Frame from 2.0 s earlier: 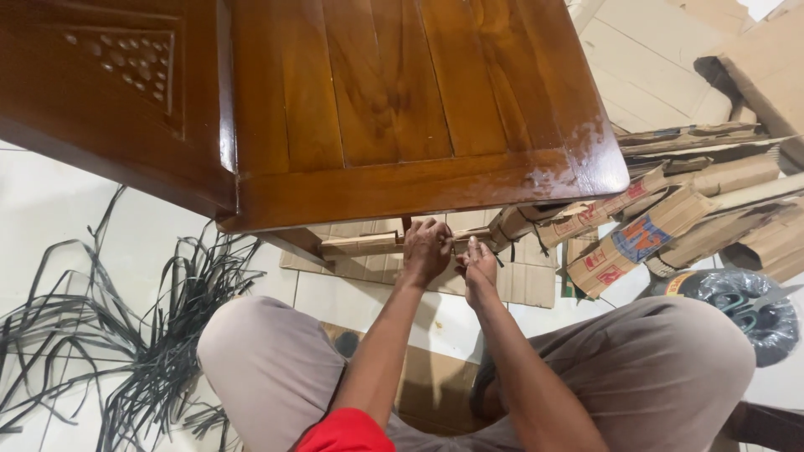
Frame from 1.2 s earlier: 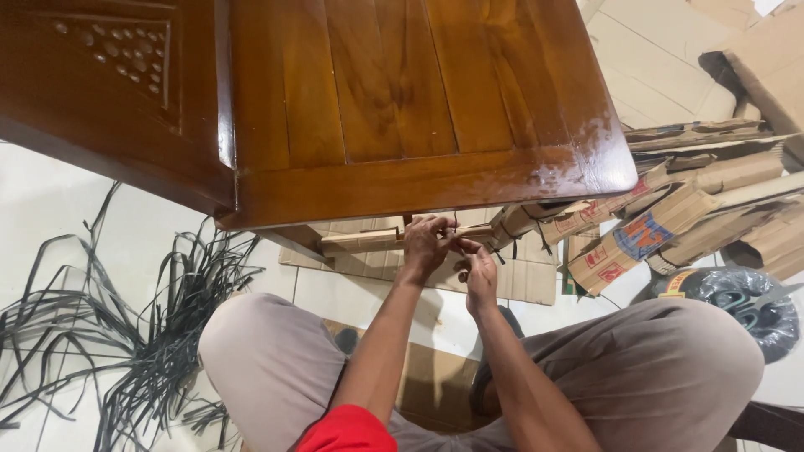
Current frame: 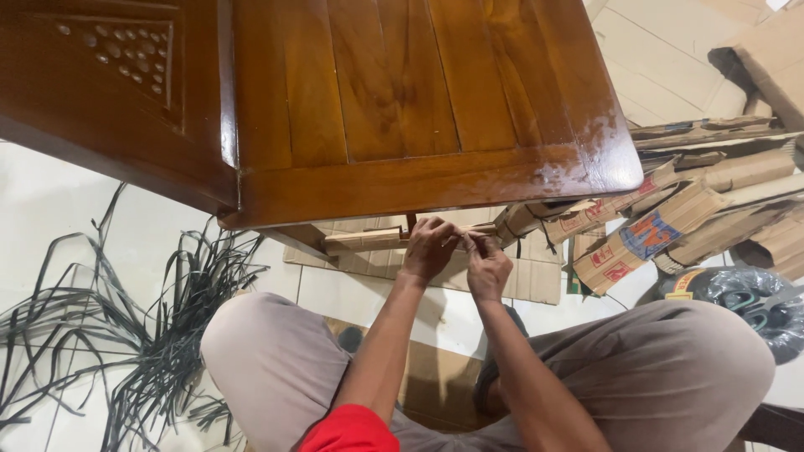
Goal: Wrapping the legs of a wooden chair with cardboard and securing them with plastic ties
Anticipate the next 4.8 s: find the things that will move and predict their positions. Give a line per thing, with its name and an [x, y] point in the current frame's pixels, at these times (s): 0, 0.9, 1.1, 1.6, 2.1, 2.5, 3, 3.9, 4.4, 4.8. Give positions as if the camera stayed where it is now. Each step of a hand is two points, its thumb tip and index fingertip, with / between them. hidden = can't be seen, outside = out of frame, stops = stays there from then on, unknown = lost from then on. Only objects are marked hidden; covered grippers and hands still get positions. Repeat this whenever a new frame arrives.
right hand: [464, 237]/[466, 236] [463, 243]/[462, 240] [462, 240]/[461, 241] [465, 232]/[459, 236] [463, 231]/[460, 236] [468, 242]/[464, 249] [465, 248]/[458, 253] [459, 262]/[454, 262] [481, 262]/[472, 267] [473, 266]/[464, 270]

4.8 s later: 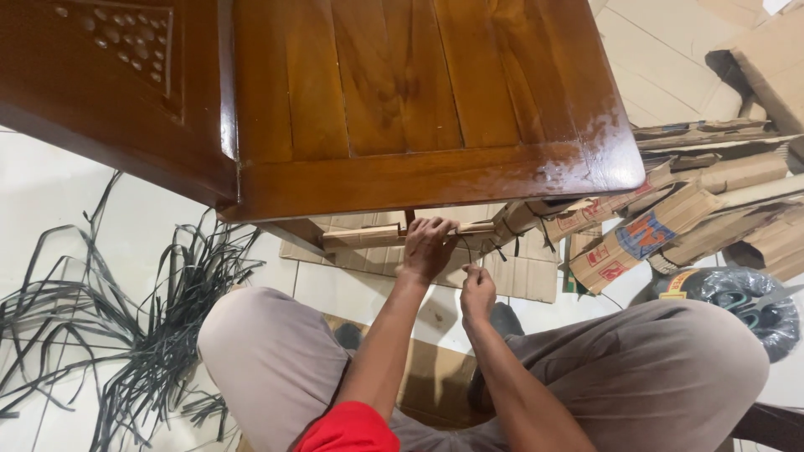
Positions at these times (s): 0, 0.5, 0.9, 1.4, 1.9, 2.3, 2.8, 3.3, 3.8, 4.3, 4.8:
black plastic tie: hidden hidden hidden hidden hidden hidden hidden hidden [269, 339] [267, 333] [288, 305]
left hand: [458, 237]/[455, 231] [454, 239]/[447, 230] [461, 238]/[458, 227] [465, 237]/[463, 220] [443, 257]/[451, 244] [392, 293]/[391, 287] [317, 317]/[312, 312] [300, 335]/[293, 331] [270, 336]/[263, 339] [265, 330]/[269, 330] [274, 302]/[275, 302]
right hand: [472, 266]/[463, 270] [469, 266]/[460, 272] [467, 264]/[458, 270] [463, 270]/[458, 278] [451, 276]/[449, 287] [426, 286]/[423, 295] [382, 312]/[385, 315] [380, 317]/[385, 318] [380, 317]/[383, 319] [377, 318]/[381, 318] [331, 304]/[327, 302]

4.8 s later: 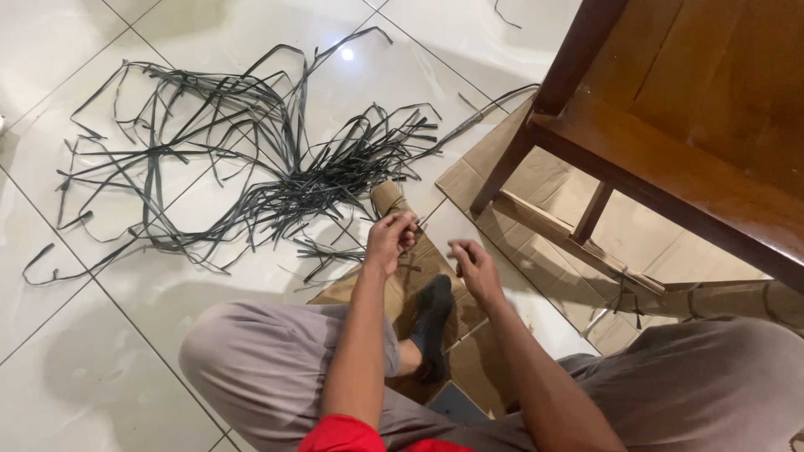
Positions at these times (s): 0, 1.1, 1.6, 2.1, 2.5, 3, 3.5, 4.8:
black plastic tie: [420, 226] [455, 271] [462, 265] [479, 251] [471, 253] [515, 248] [551, 307] [558, 276]
left hand: [412, 216]/[411, 217] [425, 248]/[426, 247] [459, 268]/[465, 266] [368, 236]/[370, 229] [440, 239]/[440, 236] [518, 256]/[513, 256] [568, 260]/[583, 244] [590, 265]/[586, 247]
right hand: [456, 250]/[450, 246] [479, 236]/[473, 237] [486, 232]/[482, 232] [505, 235]/[501, 237] [494, 243]/[492, 245] [517, 269]/[519, 274] [566, 310]/[565, 321] [559, 283]/[566, 286]

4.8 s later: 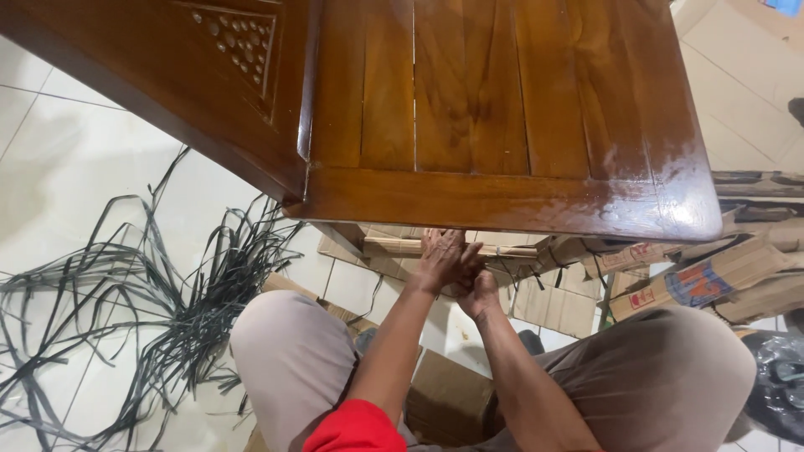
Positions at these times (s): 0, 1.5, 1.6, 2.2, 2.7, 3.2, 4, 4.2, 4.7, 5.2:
black plastic tie: [461, 266] [464, 250] [465, 249] [466, 232] [469, 240] [464, 248] [465, 248] [465, 250] [462, 243] [464, 239]
left hand: [476, 246]/[468, 231] [469, 240]/[459, 245] [470, 240]/[461, 245] [471, 246]/[468, 243] [470, 237]/[461, 238] [470, 233]/[459, 237] [468, 232]/[465, 233] [467, 230]/[463, 231] stops
right hand: [468, 269]/[474, 269] [469, 258]/[459, 261] [471, 250]/[464, 256] [467, 226]/[470, 235] [506, 224]/[488, 230] [485, 264]/[477, 257] [462, 241]/[442, 237] [462, 244]/[453, 237] [465, 243]/[467, 227] [464, 239]/[467, 227]

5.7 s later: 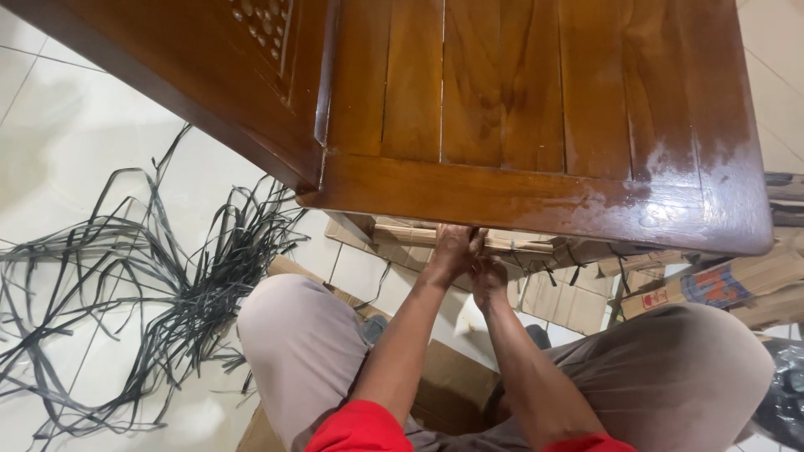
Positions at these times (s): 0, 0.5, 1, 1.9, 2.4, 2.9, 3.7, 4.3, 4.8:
left hand: [486, 231]/[481, 230] [480, 238]/[474, 238] [476, 245]/[473, 244] [474, 257]/[472, 260] [475, 258]/[473, 257] [475, 259]/[474, 258] [475, 265]/[469, 260] [472, 276]/[476, 272] [469, 248]/[466, 250]
right hand: [476, 255]/[478, 254] [474, 262]/[473, 265] [481, 266]/[478, 272] [475, 268]/[480, 273] [477, 274]/[470, 271] [483, 266]/[481, 268] [485, 245]/[483, 248] [483, 240]/[481, 239] [480, 242]/[479, 242]

